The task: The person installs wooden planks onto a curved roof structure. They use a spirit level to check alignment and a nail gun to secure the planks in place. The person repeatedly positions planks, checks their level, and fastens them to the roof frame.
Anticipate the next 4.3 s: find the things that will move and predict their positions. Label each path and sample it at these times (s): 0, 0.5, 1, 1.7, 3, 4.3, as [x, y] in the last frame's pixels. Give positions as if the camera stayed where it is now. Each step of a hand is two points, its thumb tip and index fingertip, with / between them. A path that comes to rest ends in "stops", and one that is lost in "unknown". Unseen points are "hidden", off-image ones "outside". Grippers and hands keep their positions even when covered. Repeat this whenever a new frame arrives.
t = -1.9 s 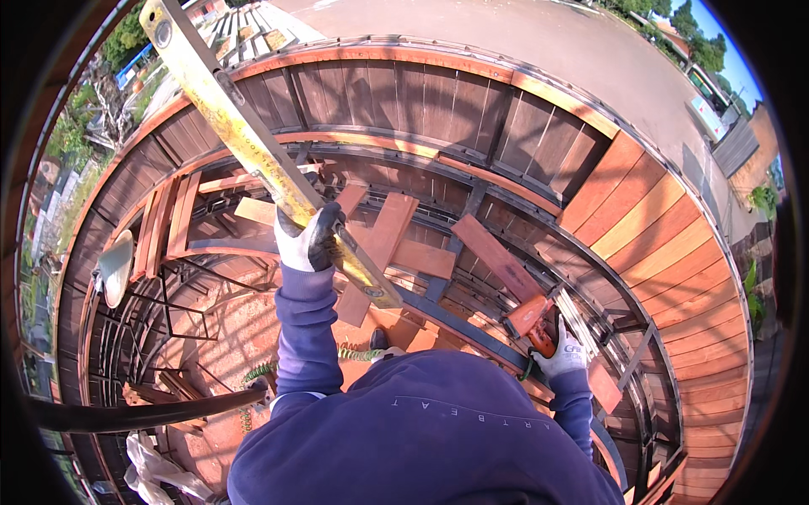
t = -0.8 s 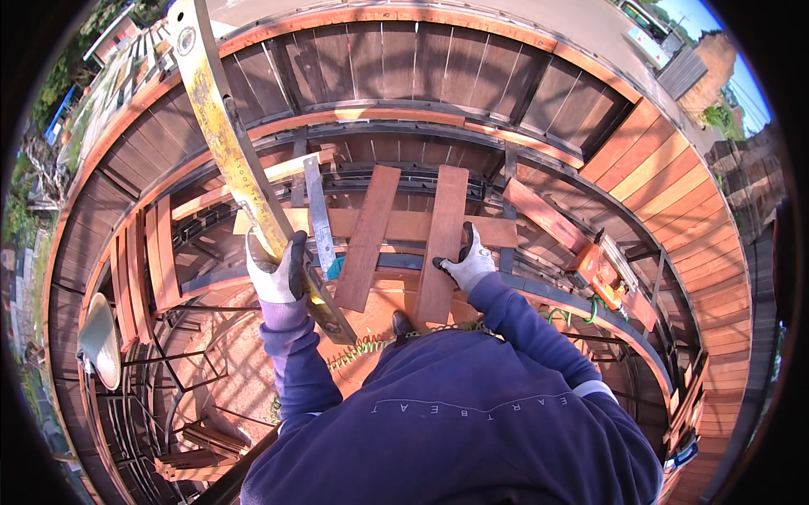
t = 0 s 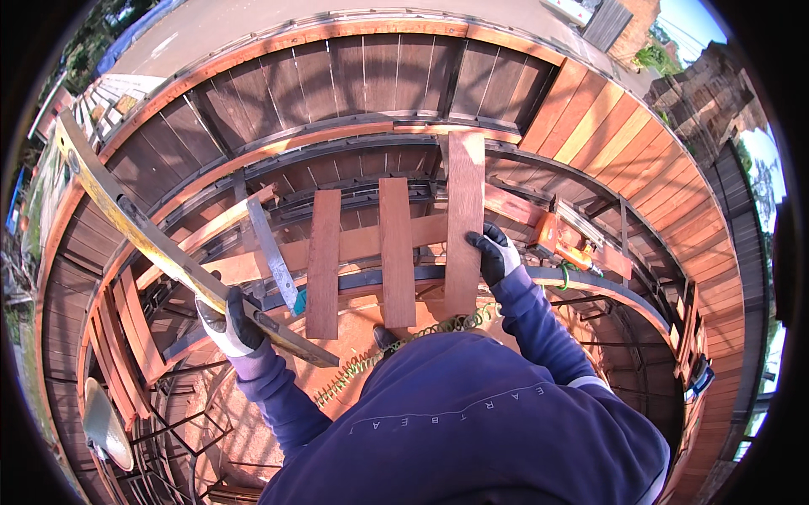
yellow spirit level: [171, 259] [173, 209] [265, 119] [374, 38] [496, 30] [496, 41]
short reddish wooden plank: [465, 222] [534, 180] [561, 157] [536, 102] [542, 94] [544, 93]
left hand: [234, 291]/[216, 275] [253, 257]/[241, 247] [366, 197]/[324, 171] [460, 126]/[439, 108] [519, 75]/[501, 59] [512, 98]/[502, 88]
right hand: [472, 236]/[467, 226] [527, 203]/[530, 183] [569, 149]/[563, 143] [536, 108]/[535, 96] [555, 71]/[550, 50] [555, 70]/[554, 53]

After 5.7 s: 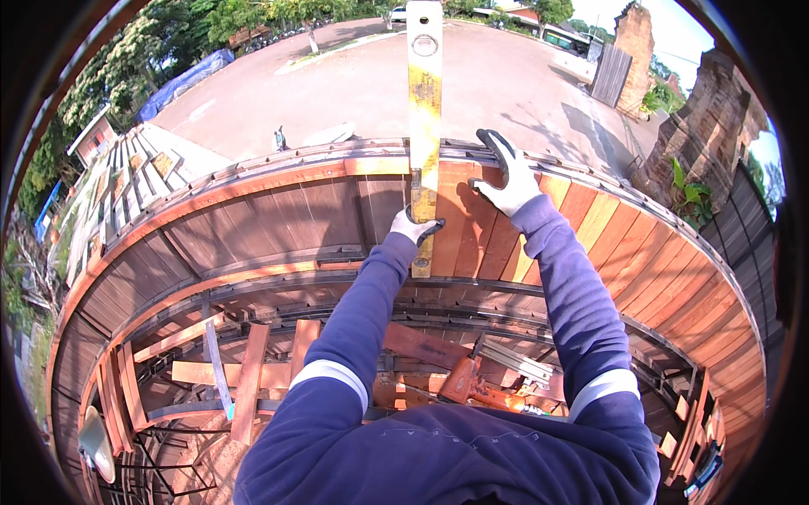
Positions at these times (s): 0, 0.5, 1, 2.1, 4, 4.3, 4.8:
yellow spirit level: [423, 141] [416, 160] [412, 142] [412, 142] [425, 147] stops
orange nail gun: [483, 379] [482, 380] [479, 382] [479, 381] [589, 278] [493, 229] [486, 226]
right hand: [480, 184]/[486, 141] [480, 420]/[494, 384] [472, 414]/[484, 384] [473, 410]/[486, 381] [565, 309]/[559, 285] [476, 252]/[482, 240] [471, 250]/[480, 234]

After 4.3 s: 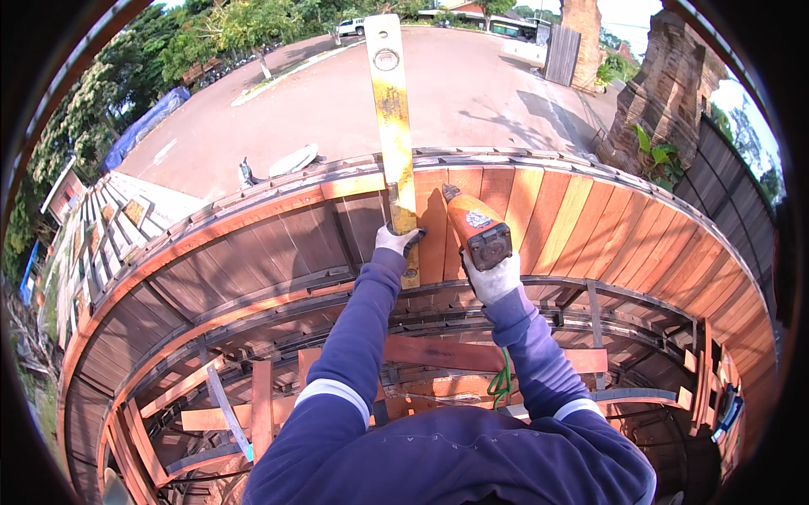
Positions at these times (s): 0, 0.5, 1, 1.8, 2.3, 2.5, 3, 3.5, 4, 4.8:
orange nail gun: [478, 230] [471, 228] [468, 227] [468, 228] [455, 232] stops
right hand: [465, 255]/[469, 242] [459, 253]/[465, 236] [457, 252]/[463, 235] [457, 256]/[463, 230] [452, 258]/[463, 220] [451, 258]/[463, 221] [451, 258]/[462, 220] [453, 252]/[463, 226] [456, 250]/[464, 229] [455, 253]/[465, 221]

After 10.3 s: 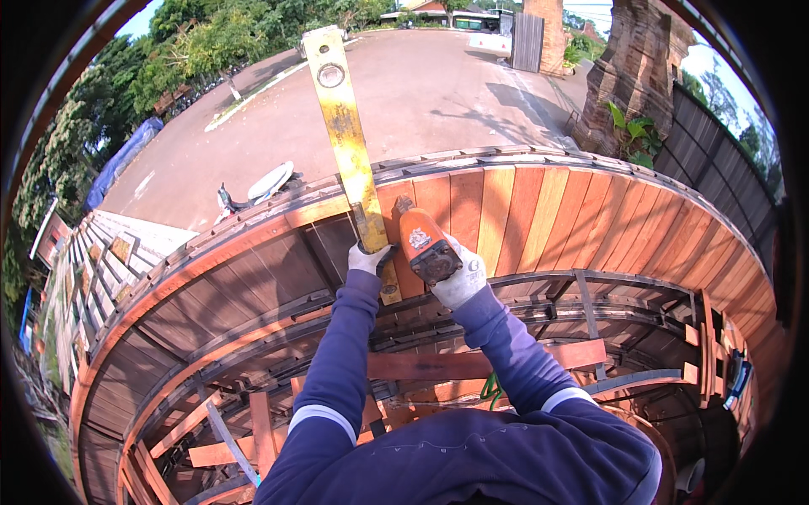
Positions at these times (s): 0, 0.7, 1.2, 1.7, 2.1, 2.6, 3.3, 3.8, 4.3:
orange nail gun: [425, 242] [483, 255] [555, 321] [579, 344] [568, 351] [559, 349] [555, 343] [555, 345] [564, 323]
left hand: [390, 247]/[381, 237] [393, 248]/[384, 239] [392, 246]/[382, 237] [389, 243]/[381, 236] [396, 261]/[388, 254] stops
right hand: [426, 268]/[433, 234] [472, 283]/[476, 267] [538, 348]/[548, 326] [563, 367]/[573, 349] [552, 372]/[559, 351] [543, 370]/[547, 353] [539, 369]/[549, 347] [539, 369]/[549, 346] [552, 347]/[561, 326]

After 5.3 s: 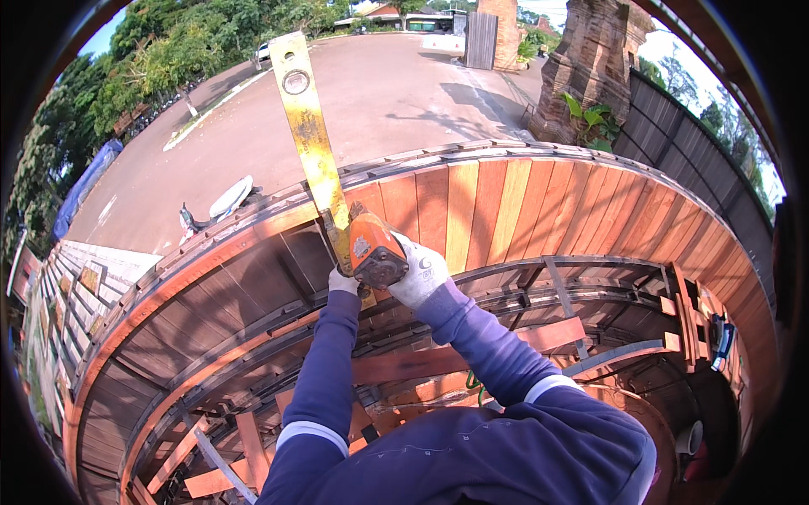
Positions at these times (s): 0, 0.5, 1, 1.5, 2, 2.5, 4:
orange nail gun: [374, 249] [386, 244] [523, 239] [421, 332] [415, 320] [414, 324] [408, 325]
short reddish wooden plank: [365, 206] [367, 198] [380, 239] [368, 242] stops
right hand: [381, 272]/[385, 232] [394, 269]/[401, 231] [528, 253]/[513, 255] [431, 344]/[422, 314] [429, 333]/[420, 305] [429, 339]/[419, 311] [418, 334]/[412, 315]

